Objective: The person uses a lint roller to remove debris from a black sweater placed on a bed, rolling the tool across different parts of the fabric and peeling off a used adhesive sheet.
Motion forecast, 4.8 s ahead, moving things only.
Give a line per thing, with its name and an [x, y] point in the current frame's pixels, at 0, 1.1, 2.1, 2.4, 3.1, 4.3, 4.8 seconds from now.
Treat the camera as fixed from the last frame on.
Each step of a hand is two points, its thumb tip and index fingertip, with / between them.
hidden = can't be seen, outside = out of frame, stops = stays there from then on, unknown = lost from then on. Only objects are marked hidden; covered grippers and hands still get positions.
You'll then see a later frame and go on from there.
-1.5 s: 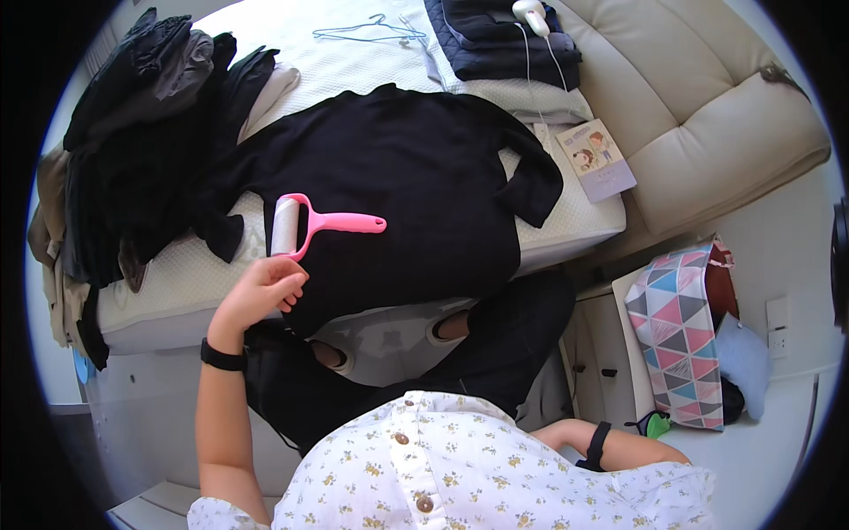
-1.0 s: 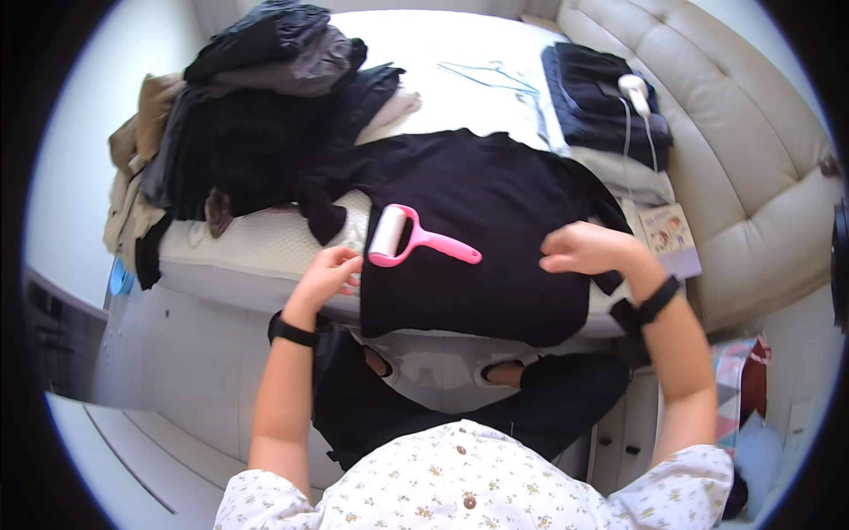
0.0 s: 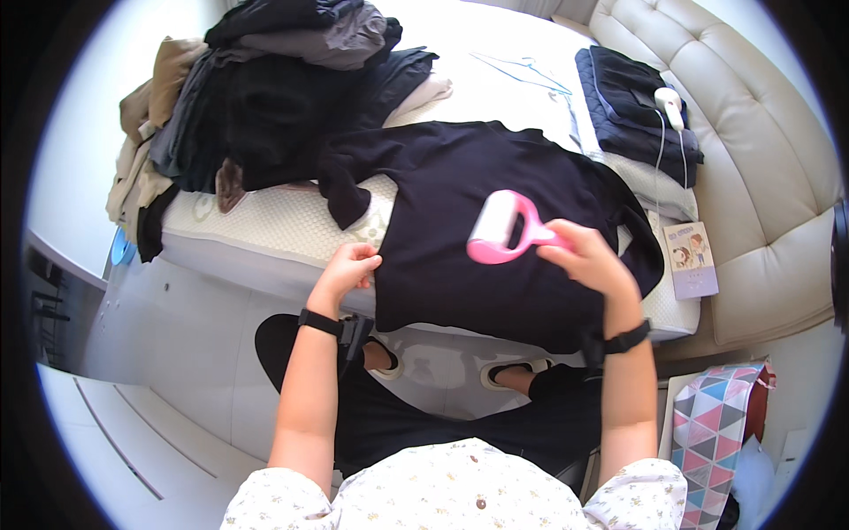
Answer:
pink lint roller: [521, 231] [506, 240] [416, 173] [451, 178] [410, 174] [562, 252] [418, 266]
black sweater: [484, 223] [487, 216] [488, 204] [478, 224] [498, 206] [492, 227] [500, 222]
left hand: [380, 260]/[379, 263] [385, 265]/[383, 267] [398, 271]/[395, 274] [390, 270]/[386, 273] [391, 272]/[389, 275] [390, 256]/[401, 235] [381, 254]/[386, 263]
right hand: [522, 254]/[524, 239] [519, 233]/[537, 239] [428, 169]/[430, 188] [461, 177]/[481, 195] [420, 178]/[428, 198] [573, 247]/[591, 261] [432, 268]/[457, 278]

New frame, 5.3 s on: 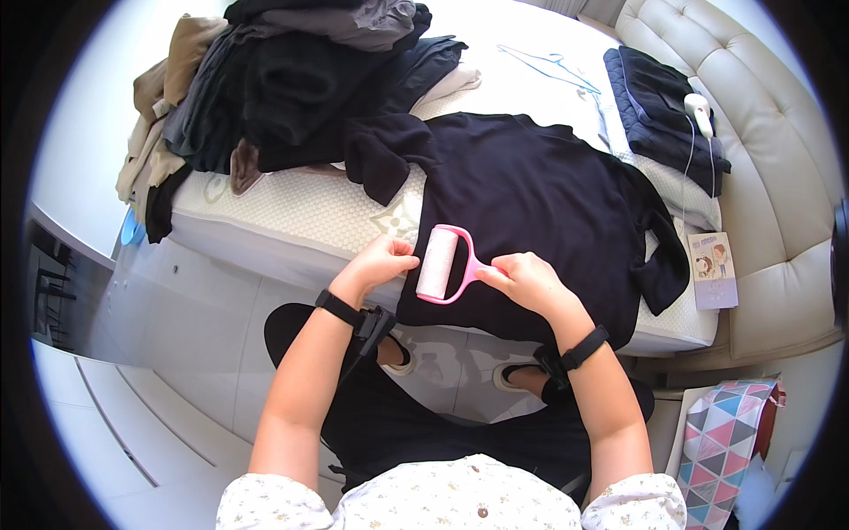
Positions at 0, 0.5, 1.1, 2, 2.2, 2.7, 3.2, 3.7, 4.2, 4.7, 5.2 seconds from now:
pink lint roller: [463, 268] [469, 258] [643, 308] [613, 304] [667, 319] [527, 273] [659, 316] [548, 280] [616, 290] [622, 316] [657, 308]
black sweater: [523, 216] [511, 218] [519, 229] [533, 230] [541, 235] [543, 229] [542, 233] [544, 229] [536, 229] [544, 232] [549, 237]
left hand: [419, 260]/[415, 265] [395, 254]/[393, 259] [381, 254]/[378, 260] [407, 264]/[424, 236] [416, 262]/[430, 234] [460, 263]/[457, 262] [474, 277]/[475, 259] [478, 273]/[477, 270] [475, 275]/[475, 272] [468, 273]/[467, 270] [447, 257]/[447, 241]
right hand: [479, 274]/[506, 288] [486, 261]/[513, 267] [657, 310]/[669, 324] [629, 307]/[640, 319] [679, 320]/[688, 334] [554, 283]/[554, 274] [674, 329]/[673, 328] [572, 300]/[570, 280] [636, 311]/[633, 293] [644, 337]/[638, 318] [662, 338]/[667, 334]

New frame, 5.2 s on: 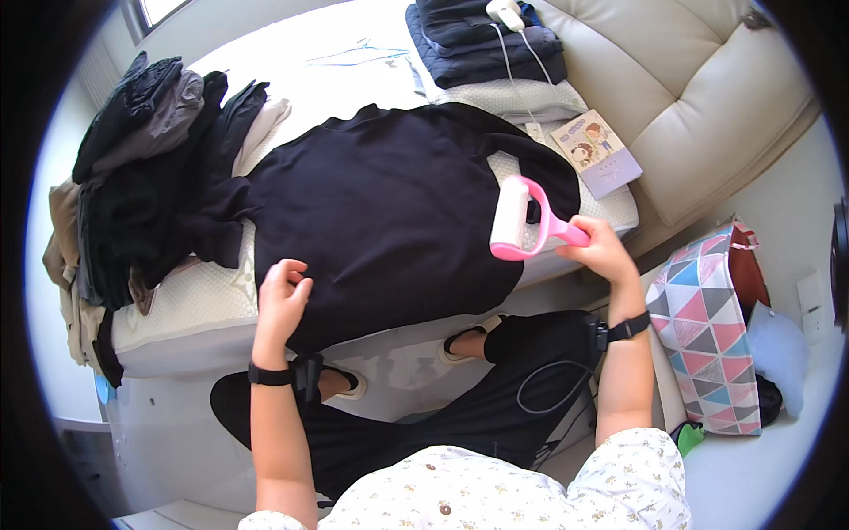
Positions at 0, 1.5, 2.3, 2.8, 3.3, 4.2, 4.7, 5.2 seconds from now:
pink lint roller: [536, 223] [325, 207] [364, 278] [279, 259] [325, 273] [299, 321] [322, 323] [334, 315]
black sweater: [378, 217] [347, 210] [347, 210] [347, 210] [347, 210] [359, 213] stops
left hand: [303, 284]/[297, 271] [241, 254]/[249, 233] [243, 231]/[260, 222] [250, 258]/[268, 231] [218, 226]/[264, 219] [280, 316]/[286, 322] stops
right hand: [558, 250]/[563, 242] [350, 218]/[353, 208] [387, 282]/[382, 271] [296, 269]/[303, 265] [348, 280]/[348, 273] [324, 318]/[318, 304] [349, 323]/[340, 313] [362, 314]/[354, 301]

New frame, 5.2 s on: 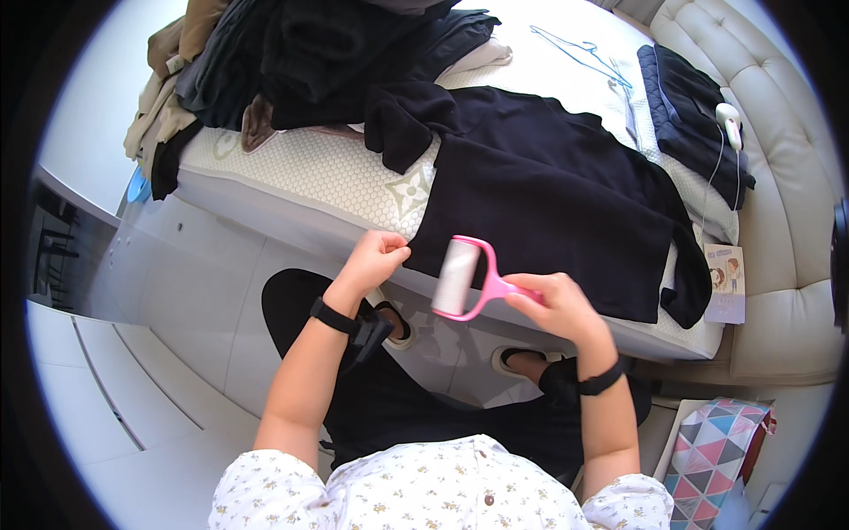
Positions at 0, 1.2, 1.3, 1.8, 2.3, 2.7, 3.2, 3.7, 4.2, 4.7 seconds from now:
pink lint roller: [483, 282] [622, 286] [532, 274] [569, 302] [461, 280] [529, 298] [543, 314] [498, 316] [515, 310] [532, 252]
left hand: [410, 251]/[410, 256] [413, 250]/[406, 258] [414, 252]/[406, 259] [410, 247]/[404, 258] [420, 255]/[417, 267] [420, 259]/[414, 274] [419, 255]/[414, 274] [436, 265]/[443, 282] [441, 269]/[433, 296] [418, 260]/[410, 277]
right hand: [515, 299]/[509, 282] [637, 310]/[634, 302] [563, 300]/[565, 288] [589, 320]/[591, 308] [490, 297]/[493, 286] [550, 319]/[552, 302] [560, 335]/[560, 316] [524, 328]/[524, 312] [540, 323]/[535, 311] [554, 279]/[551, 273]

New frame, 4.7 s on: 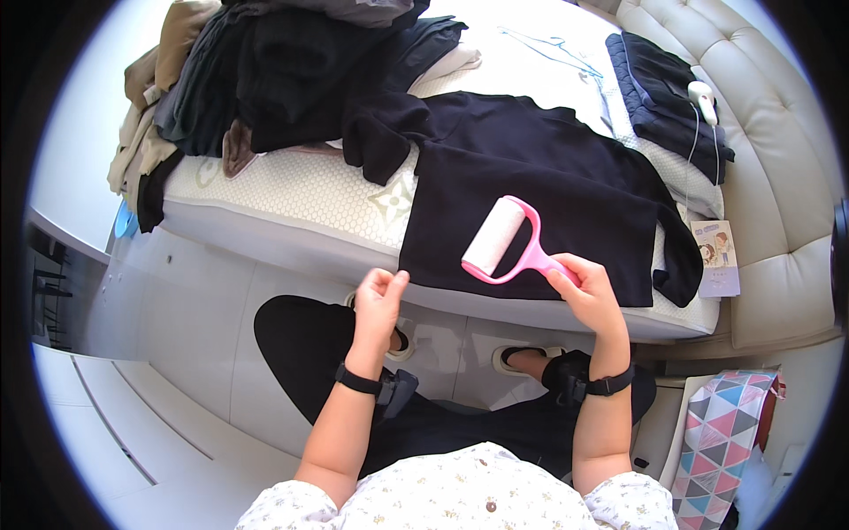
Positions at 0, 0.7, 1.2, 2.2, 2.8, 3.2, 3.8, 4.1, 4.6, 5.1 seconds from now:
pink lint roller: [520, 249] [431, 160] [481, 182] [630, 258] [452, 207] [529, 222] [656, 252] [496, 218] [582, 233] [654, 238]
left hand: [408, 269]/[403, 287] [410, 261]/[402, 268] [399, 217]/[408, 202] [396, 200]/[415, 183] [419, 236]/[420, 183] [416, 241]/[418, 184] [415, 237]/[421, 178] [413, 237]/[422, 176] [413, 238]/[419, 179] [420, 208]/[438, 162]
right hand: [545, 273]/[541, 268] [450, 166]/[457, 179] [499, 190]/[502, 209] [647, 257]/[664, 276] [476, 189]/[499, 202] [551, 211]/[566, 225] [674, 243]/[687, 266] [526, 210]/[549, 223] [603, 230]/[621, 245] [676, 249]/[674, 273]

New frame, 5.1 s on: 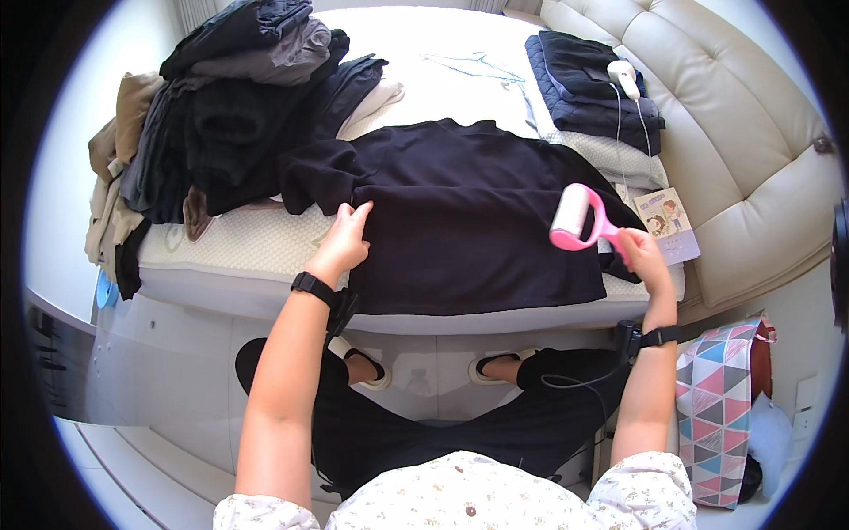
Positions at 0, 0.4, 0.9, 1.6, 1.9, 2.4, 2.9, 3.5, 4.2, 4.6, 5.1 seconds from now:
pink lint roller: [592, 224] [494, 193] [428, 221] [557, 249] [552, 235] [392, 239] [478, 243] [525, 237] [584, 282] [572, 267] [557, 278]
left hand: [363, 244]/[371, 199] [341, 239]/[354, 199] [363, 280]/[364, 210] [364, 283]/[361, 212] [370, 277]/[362, 209] [373, 286]/[349, 216] [370, 285]/[344, 218] [370, 286]/[356, 226] [366, 288]/[355, 228] [425, 308]/[435, 267] [423, 306]/[430, 300]
right hand: [616, 229]/[620, 252] [519, 197]/[533, 213] [449, 204]/[474, 220] [572, 238]/[591, 257] [576, 242]/[588, 260] [407, 238]/[424, 241] [503, 243]/[510, 249] [557, 252]/[553, 245] [607, 293]/[602, 290] [599, 274]/[596, 276] [574, 273]/[593, 275]

